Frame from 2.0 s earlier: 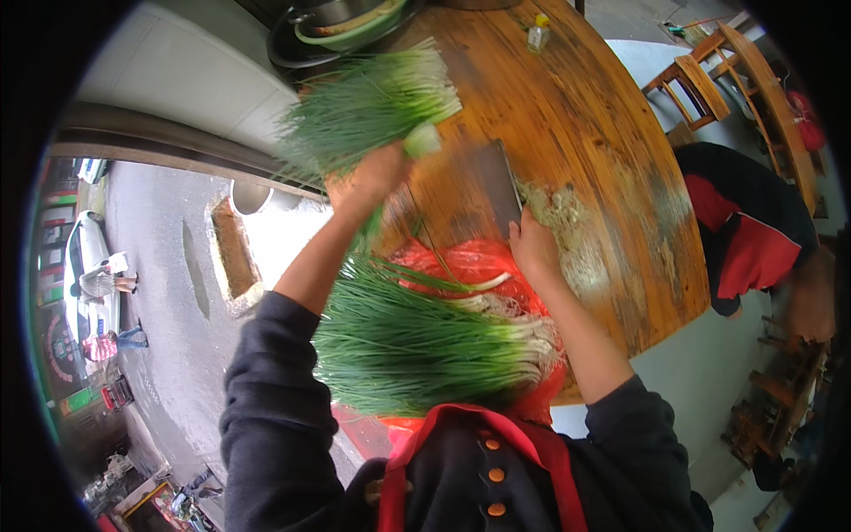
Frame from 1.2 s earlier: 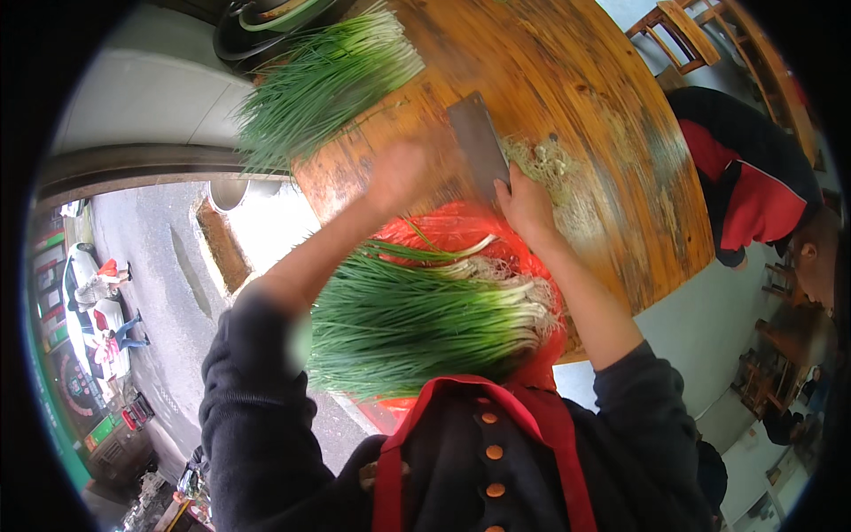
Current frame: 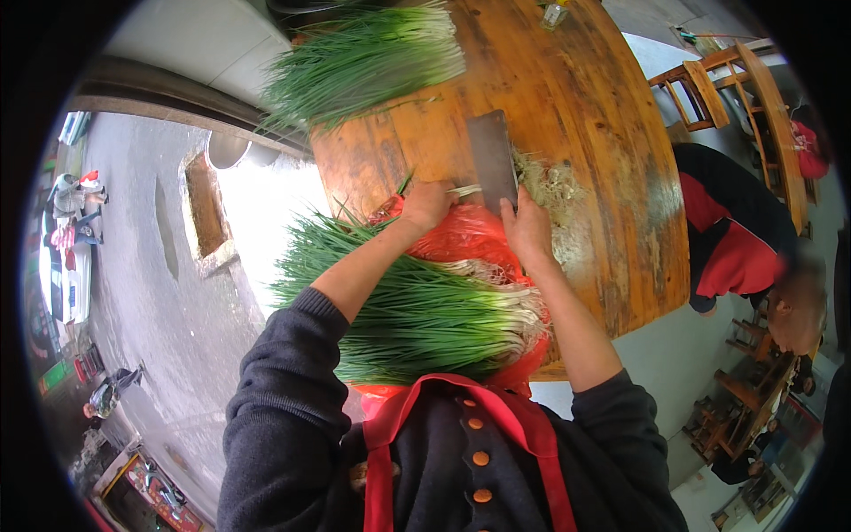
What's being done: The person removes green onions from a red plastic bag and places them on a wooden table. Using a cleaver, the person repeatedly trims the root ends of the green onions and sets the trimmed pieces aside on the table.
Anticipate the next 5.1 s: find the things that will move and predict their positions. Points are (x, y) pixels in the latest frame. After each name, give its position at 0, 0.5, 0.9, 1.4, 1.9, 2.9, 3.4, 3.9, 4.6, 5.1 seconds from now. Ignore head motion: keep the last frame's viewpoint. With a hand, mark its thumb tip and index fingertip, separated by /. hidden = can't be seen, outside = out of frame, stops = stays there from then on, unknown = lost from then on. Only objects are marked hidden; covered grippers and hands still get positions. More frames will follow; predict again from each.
steel cleaver: (493, 162) (485, 156) (488, 161) (489, 161) (514, 147) (538, 154) (489, 128) (484, 126) (514, 120) (490, 141)
green onion stalk: (412, 207) (409, 205) (354, 33) hidden hidden hidden hidden hidden hidden hidden
bunch of green onions: hidden hidden hidden hidden (399, 249) (416, 228) (412, 234) (415, 235) (394, 211) (398, 211)
left hand: (455, 196)/(450, 198) (455, 198)/(451, 198) (402, 23)/(399, 23) (443, 86)/(440, 70) (474, 308)/(475, 282) (448, 170)/(442, 172) (447, 176)/(441, 185) (446, 178)/(443, 183) (443, 210)/(431, 191) (447, 204)/(438, 205)
right hand: (504, 199)/(515, 189) (495, 197)/(510, 184) (500, 200)/(512, 188) (498, 200)/(511, 191) (522, 185)/(529, 180) (543, 189)/(551, 180) (495, 162)/(503, 159) (491, 158)/(502, 154) (515, 157)/(522, 153) (501, 179)/(511, 171)

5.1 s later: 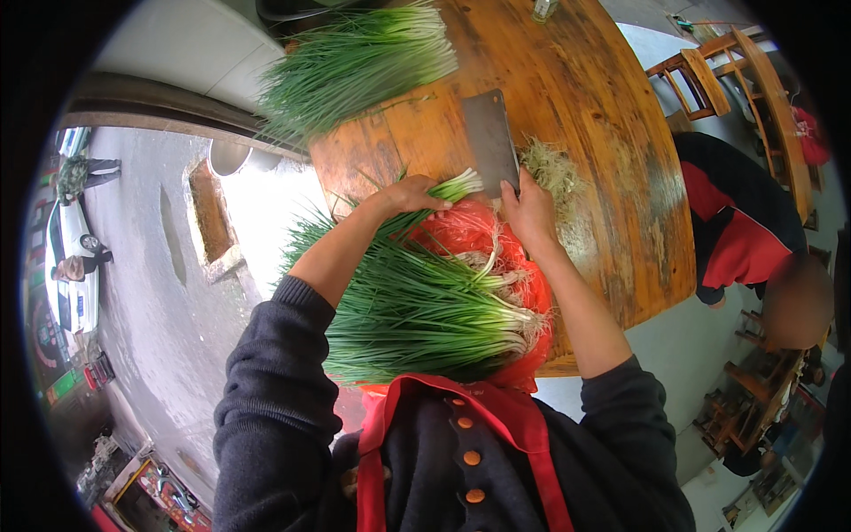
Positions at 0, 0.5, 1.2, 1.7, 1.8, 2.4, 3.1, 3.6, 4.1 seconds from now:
steel cleaver: (491, 144) (480, 142) (479, 149) (487, 152) (487, 150) (525, 143) (470, 148) (528, 160) (494, 157)
bunch of green onions: (402, 217) (405, 219) (313, 69) (365, 48) hidden hidden hidden hidden hidden
small bunch of green onions: hidden hidden hidden hidden hidden (422, 266) (393, 205) (412, 196) (417, 190)
left hand: (450, 208)/(441, 209) (453, 210)/(442, 212) (370, 52)/(359, 34) (425, 48)/(410, 19) (446, 60)/(432, 34) (469, 245)/(468, 244) (439, 195)/(439, 195) (462, 194)/(457, 193) (469, 193)/(459, 190)
right hand: (503, 183)/(513, 174) (493, 180)/(503, 171) (495, 185)/(505, 175) (500, 189)/(511, 185) (499, 187)/(510, 185) (534, 187)/(541, 182) (491, 189)/(499, 179) (537, 193)/(546, 181) (512, 193)/(519, 182)

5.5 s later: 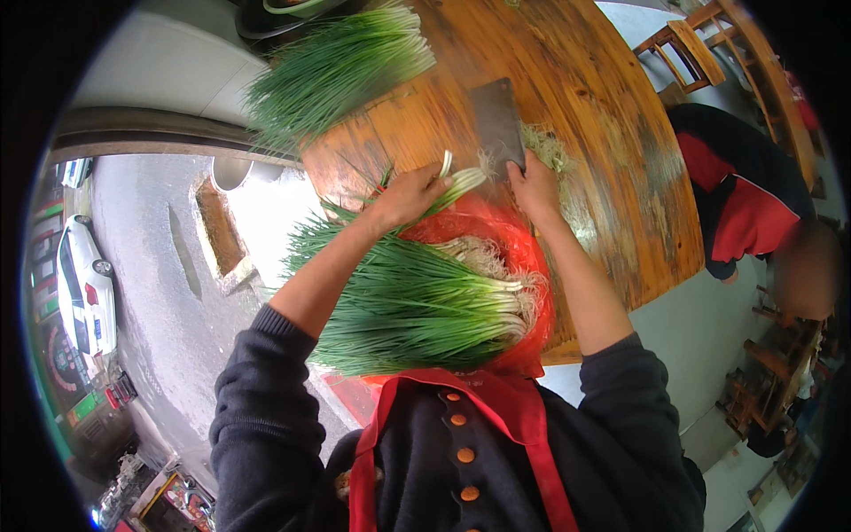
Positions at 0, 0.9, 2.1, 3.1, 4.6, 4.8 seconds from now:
steel cleaver: (499, 130) (482, 137) (479, 138) (481, 136) (464, 144) (460, 142)
small bunch of green onions: (394, 210) (404, 200) (269, 60) hidden hidden hidden
small bunch of green onions: hidden hidden hidden (412, 255) (389, 190) (390, 192)
left hand: (455, 185)/(450, 188) (462, 173)/(454, 174) (328, 25)/(324, 31) (477, 272)/(473, 256) (437, 186)/(437, 184) (438, 193)/(438, 191)
right hand: (510, 162)/(518, 159) (498, 170)/(506, 162) (491, 172)/(500, 166) (493, 169)/(501, 165) (489, 176)/(495, 161) (484, 179)/(494, 164)

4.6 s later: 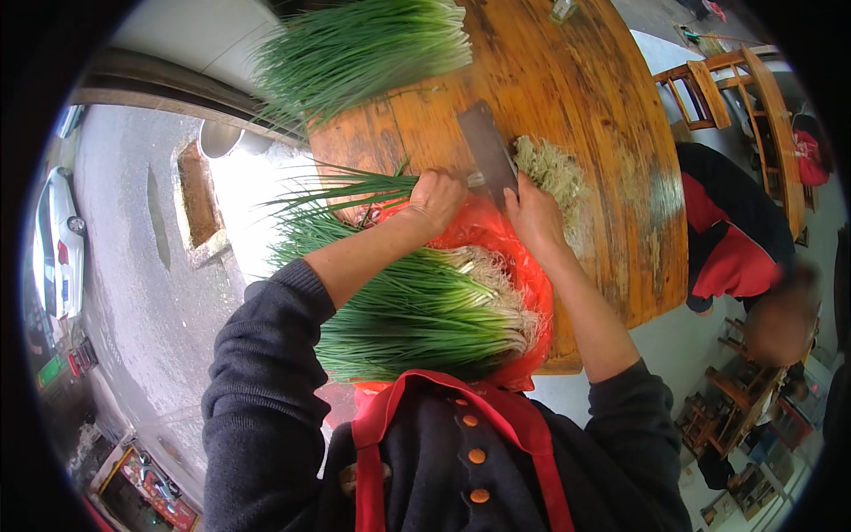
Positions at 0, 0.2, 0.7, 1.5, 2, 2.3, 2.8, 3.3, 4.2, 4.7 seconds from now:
steel cleaver: (488, 153) (483, 150) (486, 155) (495, 153) (519, 164) (538, 151) (542, 155) (500, 154) (491, 148) (485, 151)
small bunch of green onions: (398, 186) (399, 188) (327, 34) hidden hidden hidden hidden hidden hidden hidden
bunch of green onions: hidden hidden hidden hidden (418, 310) (410, 281) (422, 231) (420, 246) (418, 241) (404, 238)
left hand: (449, 190)/(449, 188) (449, 197)/(449, 195) (387, 19)/(386, 8) (473, 233)/(469, 224) (484, 344)/(488, 308) (439, 265)/(424, 243) (469, 187)/(463, 199) (471, 210)/(464, 214) (462, 206)/(461, 206) (454, 205)/(457, 202)
right hand: (508, 190)/(515, 175) (502, 192)/(512, 178) (503, 197)/(514, 184) (507, 192)/(517, 184) (529, 209)/(538, 202) (542, 199)/(549, 192) (550, 194)/(560, 183) (517, 198)/(528, 183) (510, 183)/(519, 172) (499, 193)/(510, 185)

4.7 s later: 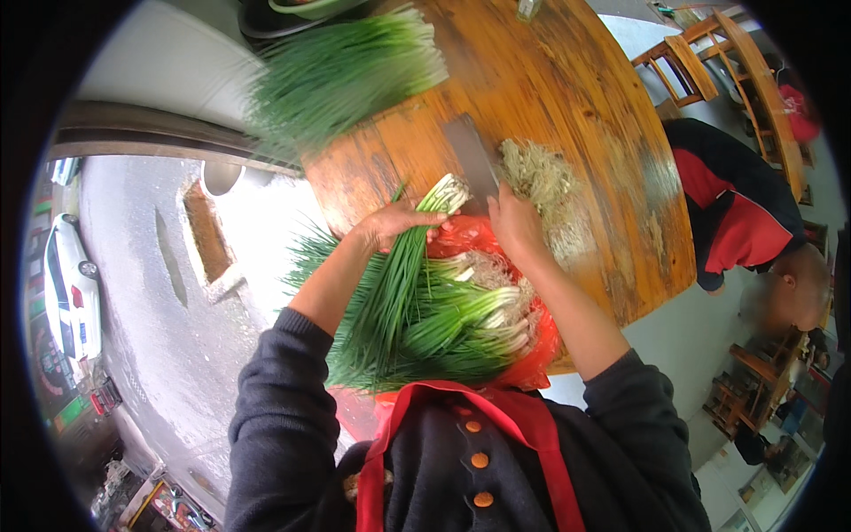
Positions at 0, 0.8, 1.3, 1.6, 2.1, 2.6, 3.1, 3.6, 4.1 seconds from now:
steel cleaver: (472, 161) (480, 169) (478, 161) (488, 162) (541, 157) (508, 138) (511, 180) (520, 147) (511, 152)
bunch of green onions: (406, 255) (343, 51) hidden hidden hidden hidden hidden hidden hidden
bunch of green onions: hidden hidden hidden (418, 298) (423, 245) (415, 259) (411, 261) (412, 243) (406, 237)
left hand: (449, 217)/(452, 215) (420, 55)/(399, 21) (470, 251)/(460, 236) (460, 297)/(465, 268) (463, 203)/(454, 200) (456, 225)/(451, 211) (462, 226)/(449, 221) (467, 210)/(459, 213) (468, 200)/(457, 208)
right hand: (491, 200)/(502, 191) (498, 208)/(511, 196) (496, 196)/(503, 191) (506, 200)/(514, 190) (551, 200)/(560, 192) (508, 170)/(513, 169) (511, 213)/(513, 211) (523, 190)/(526, 186) (521, 189)/(526, 179)

